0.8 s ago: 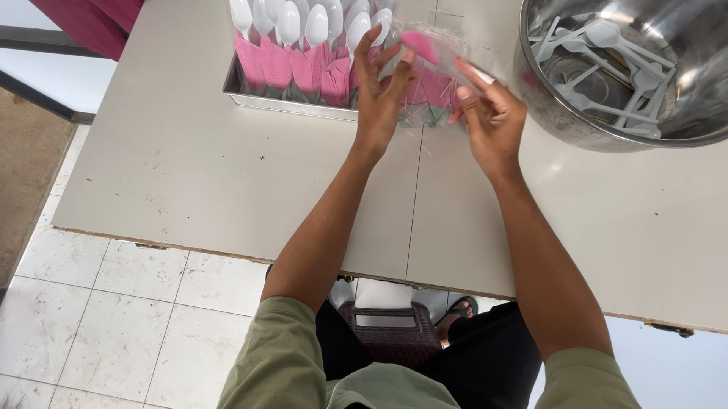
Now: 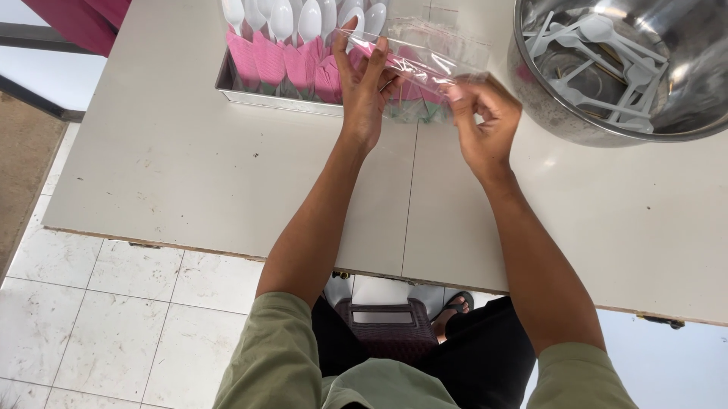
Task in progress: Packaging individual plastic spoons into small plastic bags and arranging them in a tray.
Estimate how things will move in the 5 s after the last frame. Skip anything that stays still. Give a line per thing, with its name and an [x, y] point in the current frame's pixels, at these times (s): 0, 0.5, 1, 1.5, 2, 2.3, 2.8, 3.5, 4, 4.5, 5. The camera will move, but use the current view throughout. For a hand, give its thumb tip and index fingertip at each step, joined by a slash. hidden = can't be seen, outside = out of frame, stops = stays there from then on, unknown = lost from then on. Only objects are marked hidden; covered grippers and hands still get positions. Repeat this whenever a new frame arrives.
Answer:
clear plastic bag with pink napkin: [404, 61] [396, 57] [401, 55] [406, 59] [403, 57] [402, 52] [384, 44] [402, 41] [425, 56] [431, 47] [437, 54]
white plastic spoon: hidden hidden hidden [622, 83] [639, 84] [688, 23] [539, 14] [503, 6] [433, 55] stops
large steel bowl: [623, 60] [623, 60] [633, 78] [622, 87] stops
left hand: [383, 45]/[357, 22] [368, 41]/[361, 39] [368, 42]/[363, 45] [370, 46]/[363, 41] [370, 45]/[364, 41] [365, 41]/[359, 39] [343, 38]/[356, 50] [364, 41]/[385, 49] [393, 54]/[407, 63] [391, 54]/[405, 70] [390, 53]/[399, 70]
right hand: [455, 88]/[446, 87] [535, 85]/[548, 65] [504, 96]/[525, 93] [621, 101]/[639, 93] [642, 100]/[662, 89] [687, 52]/[705, 45] [532, 33]/outside [457, 23]/[469, 18] [450, 28]/[446, 23] [464, 50]/[490, 12] [567, 76]/[566, 78]

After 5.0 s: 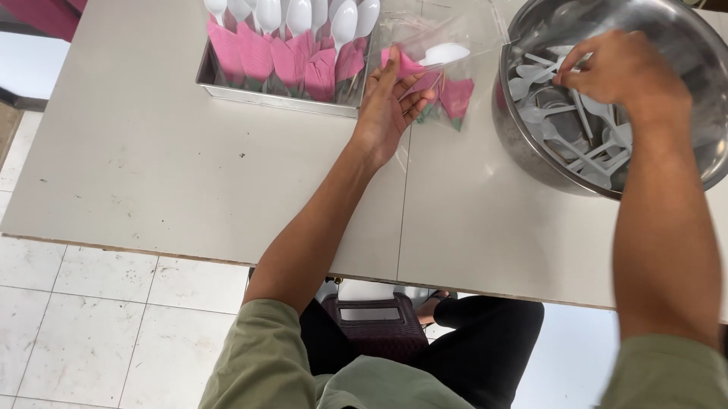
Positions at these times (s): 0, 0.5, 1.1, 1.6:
clear plastic bag with pink napkin: [438, 53] [426, 83] [434, 66] [423, 47]
white plastic spoon: [433, 58] [433, 91] [436, 77] [421, 54]
left hand: [391, 51]/[396, 68] [399, 76]/[388, 18] [391, 64]/[390, 36] [384, 55]/[377, 68]
right hand: [563, 78]/[562, 80] [540, 105]/[550, 109] [577, 41]/[575, 34] [551, 48]/[544, 39]

